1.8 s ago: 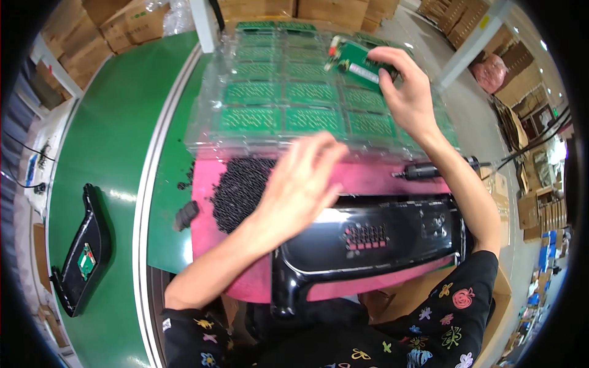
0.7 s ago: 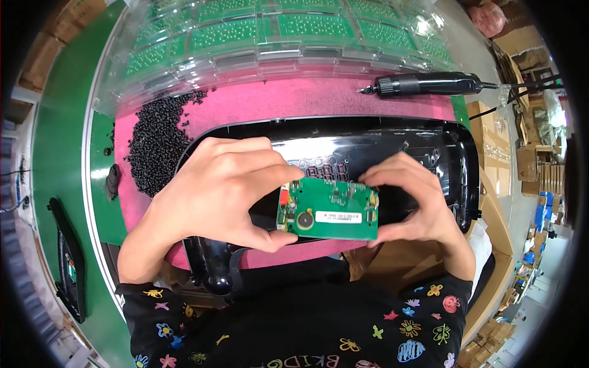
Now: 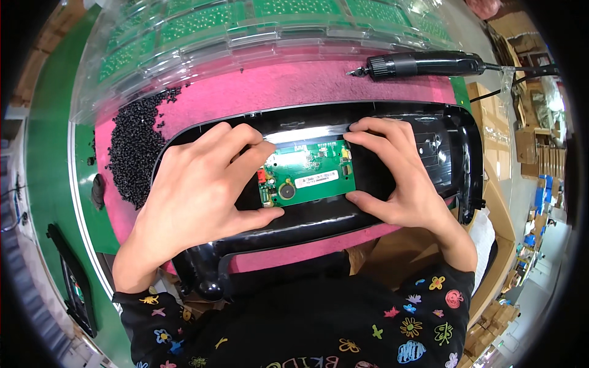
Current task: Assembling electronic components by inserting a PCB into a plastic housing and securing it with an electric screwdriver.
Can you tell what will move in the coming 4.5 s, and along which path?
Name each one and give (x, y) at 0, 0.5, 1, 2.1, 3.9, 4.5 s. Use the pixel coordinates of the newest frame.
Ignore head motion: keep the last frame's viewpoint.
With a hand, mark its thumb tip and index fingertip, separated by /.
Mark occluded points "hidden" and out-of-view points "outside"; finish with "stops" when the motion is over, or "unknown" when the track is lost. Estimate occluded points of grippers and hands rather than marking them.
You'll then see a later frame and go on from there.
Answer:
green circuit board: (306, 172) (305, 167) (305, 169) (291, 166) stops
black electric screwdriver: (423, 64) (423, 64) (423, 64) (428, 64) (384, 135) (319, 130)
left hand: (260, 208)/(265, 152) (257, 204)/(263, 147) (261, 206)/(264, 149) (157, 127)/(152, 104) (253, 147)/(249, 117) (258, 153)/(245, 129)
right hand: (359, 190)/(353, 136) (357, 188)/(351, 133) (360, 189)/(351, 134) (466, 63)/(467, 47) (541, 209)/(536, 121) (498, 263)/(519, 144)

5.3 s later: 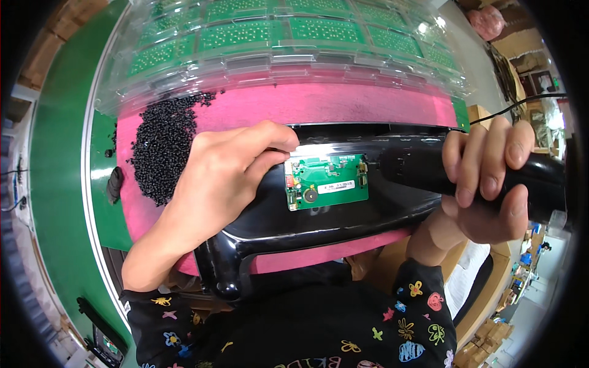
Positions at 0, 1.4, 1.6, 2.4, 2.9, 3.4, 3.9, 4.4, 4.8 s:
black electric screwdriver: (465, 173) (464, 169) (461, 167) (460, 181) (426, 186) (425, 189) (431, 188) (427, 192) (428, 178)
left hand: (280, 154)/(286, 141) (268, 197)/(306, 178) (263, 197)/(304, 178) (273, 177)/(319, 164) (299, 192)/(341, 150) (301, 192)/(341, 155) (299, 191)/(316, 153) (296, 190)/(293, 181) (299, 183)/(293, 172)
right hand: (516, 211)/(514, 151) (461, 193)/(462, 133) (459, 182)/(460, 130) (524, 203)/(517, 156) (513, 238)/(504, 164) (513, 237)/(505, 170) (519, 236)/(515, 176) (515, 242)/(513, 180) (513, 227)/(502, 133)

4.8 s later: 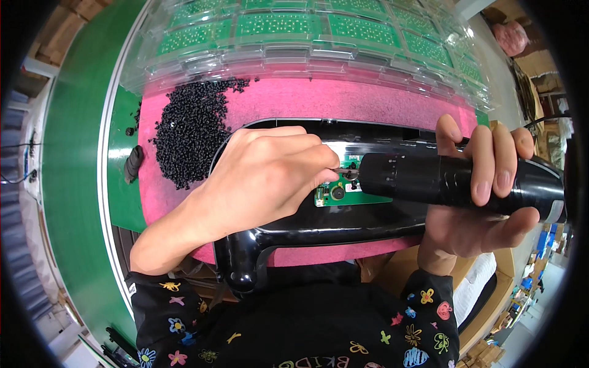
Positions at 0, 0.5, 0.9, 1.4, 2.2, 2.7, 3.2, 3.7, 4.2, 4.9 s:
black electric screwdriver: (456, 182) (446, 148) (442, 160) (452, 170) (456, 165) (465, 201) (459, 204) (455, 229) (450, 240) (443, 221)
left hand: (327, 178)/(322, 166) (330, 174)/(330, 145) (316, 162)/(324, 148) (315, 136)/(305, 140) (322, 156)/(305, 154) (335, 153)/(311, 188) (334, 151)/(308, 186) (334, 148)/(303, 178) (329, 153)/(308, 157) (328, 168)/(324, 158)
right hand: (530, 235)/(524, 145) (512, 169)/(492, 89) (509, 211)/(499, 97) (480, 217)/(482, 103) (420, 240)/(442, 98) (505, 273)/(544, 183) (493, 287)/(541, 194) (463, 306)/(530, 225) (392, 295)/(460, 225) (338, 270)/(381, 223)

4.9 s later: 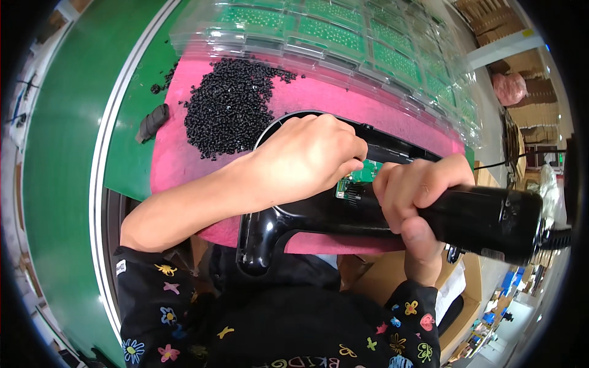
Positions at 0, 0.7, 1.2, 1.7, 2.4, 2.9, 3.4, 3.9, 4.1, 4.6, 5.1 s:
green circuit board: (364, 178) (364, 178) (364, 178) (364, 178) (364, 178) (364, 196) (174, 35) hidden hidden hidden hidden
black plastic housing: (361, 186) (361, 186) (361, 186) (361, 186) (361, 186) (363, 200) (191, 75) hidden hidden hidden hidden
black electric screwdriver: (446, 213) (476, 228) (478, 223) (477, 213) (473, 195) (449, 135) stops
black plastic housing: hidden hidden hidden hidden hidden hidden hidden (428, 331) (428, 331) (428, 328) (444, 345)
left hand: (354, 165)/(351, 157) (362, 189)/(366, 179) (336, 205)/(376, 166) (323, 202)/(363, 165) (338, 191)/(369, 161) (324, 140)/(314, 128) (93, 121)/(83, 80) (23, 132)/(29, 114) (14, 126)/(20, 114) (66, 50)/(74, 36) outside
right hand: (390, 232)/(427, 191) (522, 257)/(529, 231) (497, 237)/(507, 210) (470, 212)/(481, 188) (488, 193)/(485, 171) (512, 192)/(511, 165) (491, 293)/(493, 300) (419, 300)/(412, 301) (421, 305)/(424, 315) (428, 335)/(429, 336) (453, 360)/(450, 362)

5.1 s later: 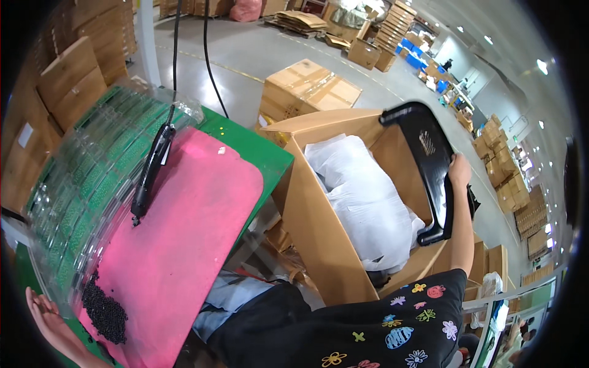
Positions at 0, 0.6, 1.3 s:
black plastic housing: (429, 166) (191, 233) (175, 264)
right hand: (452, 155)/(454, 158) (220, 166)/(215, 164) (55, 183)/(52, 171)

